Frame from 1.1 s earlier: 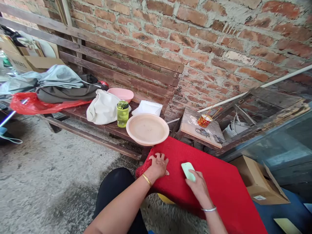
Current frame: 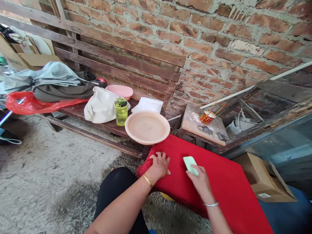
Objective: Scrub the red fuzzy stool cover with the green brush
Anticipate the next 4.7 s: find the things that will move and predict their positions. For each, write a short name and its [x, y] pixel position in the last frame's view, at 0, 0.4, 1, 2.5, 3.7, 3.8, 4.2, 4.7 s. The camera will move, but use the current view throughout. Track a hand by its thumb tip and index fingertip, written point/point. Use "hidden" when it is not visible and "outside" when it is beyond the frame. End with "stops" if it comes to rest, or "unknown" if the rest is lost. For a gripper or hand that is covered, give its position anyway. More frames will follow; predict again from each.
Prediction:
light green scrub brush: [191, 165] [191, 164] [192, 163] [187, 156] [204, 158] [187, 151] [202, 156] [177, 146]

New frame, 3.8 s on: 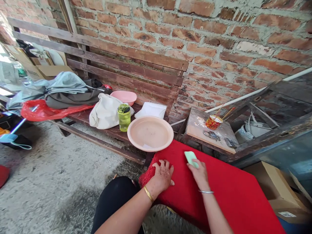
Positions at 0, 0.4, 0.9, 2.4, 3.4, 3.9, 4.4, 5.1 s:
light green scrub brush: [192, 159] [209, 164] [181, 153] [235, 202] [244, 224] [238, 230] outside outside
left hand: [175, 183]/[173, 166] [175, 184]/[173, 166] [174, 185]/[172, 166] [169, 178]/[169, 165] [168, 172]/[167, 163] stops
right hand: [190, 164]/[192, 162] [205, 167]/[207, 167] [181, 159]/[182, 155] [232, 210]/[231, 203] [243, 232]/[240, 223] outside/[237, 231] outside outside

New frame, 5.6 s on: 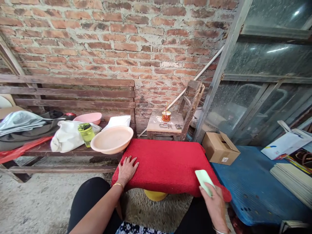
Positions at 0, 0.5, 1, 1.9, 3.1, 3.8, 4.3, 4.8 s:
light green scrub brush: [205, 182] [222, 187] [223, 188] [177, 174] [198, 178] [191, 176] [202, 178] [179, 169]
right hand: [203, 187]/[205, 184] [216, 189]/[219, 189] [217, 187]/[219, 188] [177, 180]/[179, 178] [193, 183]/[197, 182] [187, 182]/[191, 181] [195, 180]/[200, 180] [176, 175]/[179, 173]

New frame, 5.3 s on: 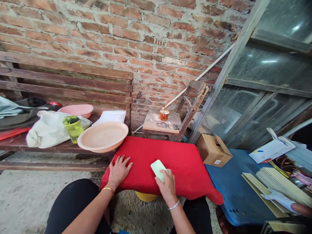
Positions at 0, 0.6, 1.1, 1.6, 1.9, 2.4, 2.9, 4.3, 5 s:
light green scrub brush: [159, 170] [155, 168] [195, 171] [152, 171] [187, 169] [180, 166] [163, 163] [180, 159] [204, 165]
right hand: [159, 176]/[161, 172] [153, 175]/[155, 169] [189, 172]/[192, 170] [150, 179]/[154, 173] [181, 171]/[183, 169] [178, 171]/[179, 168] [162, 168]/[164, 165] [177, 163]/[180, 161] [198, 163]/[203, 166]

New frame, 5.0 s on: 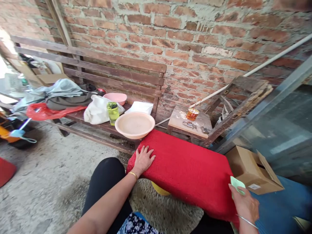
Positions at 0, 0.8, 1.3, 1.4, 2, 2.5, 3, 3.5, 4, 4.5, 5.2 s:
light green scrub brush: [238, 186] [190, 174] [178, 172] [181, 171] [174, 171] [169, 175] [163, 187] [174, 185] [179, 181] [182, 180] [159, 164]
left hand: [154, 156]/[153, 150] [156, 156]/[154, 150] [156, 156]/[154, 150] [156, 156]/[154, 150] [149, 152]/[150, 150] [141, 153]/[143, 151] [140, 153]/[142, 152] [141, 154]/[142, 152] [143, 155]/[143, 152] [139, 154]/[140, 151] [136, 152]/[139, 151]
right hand: [230, 180]/[234, 185] [185, 175]/[189, 174] [175, 173]/[180, 171] [175, 173]/[181, 171] [169, 174]/[175, 172] [165, 181]/[169, 175] [163, 192]/[163, 186] [170, 194]/[172, 190] [174, 185]/[181, 180] [177, 186]/[180, 183] [154, 168]/[160, 165]

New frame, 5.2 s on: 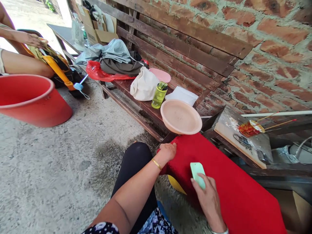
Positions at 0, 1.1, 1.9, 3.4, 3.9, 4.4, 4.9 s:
light green scrub brush: [198, 175] [215, 211] hidden [215, 172] [196, 148] [202, 147] [224, 174]
left hand: [173, 148]/[174, 146] [212, 228]/[215, 208] unknown
right hand: [194, 179]/[197, 175] [216, 221]/[214, 214] [234, 198]/[232, 197] [238, 205]/[235, 200] [239, 204]/[234, 201] [235, 201]/[233, 199] [233, 200]/[231, 198]

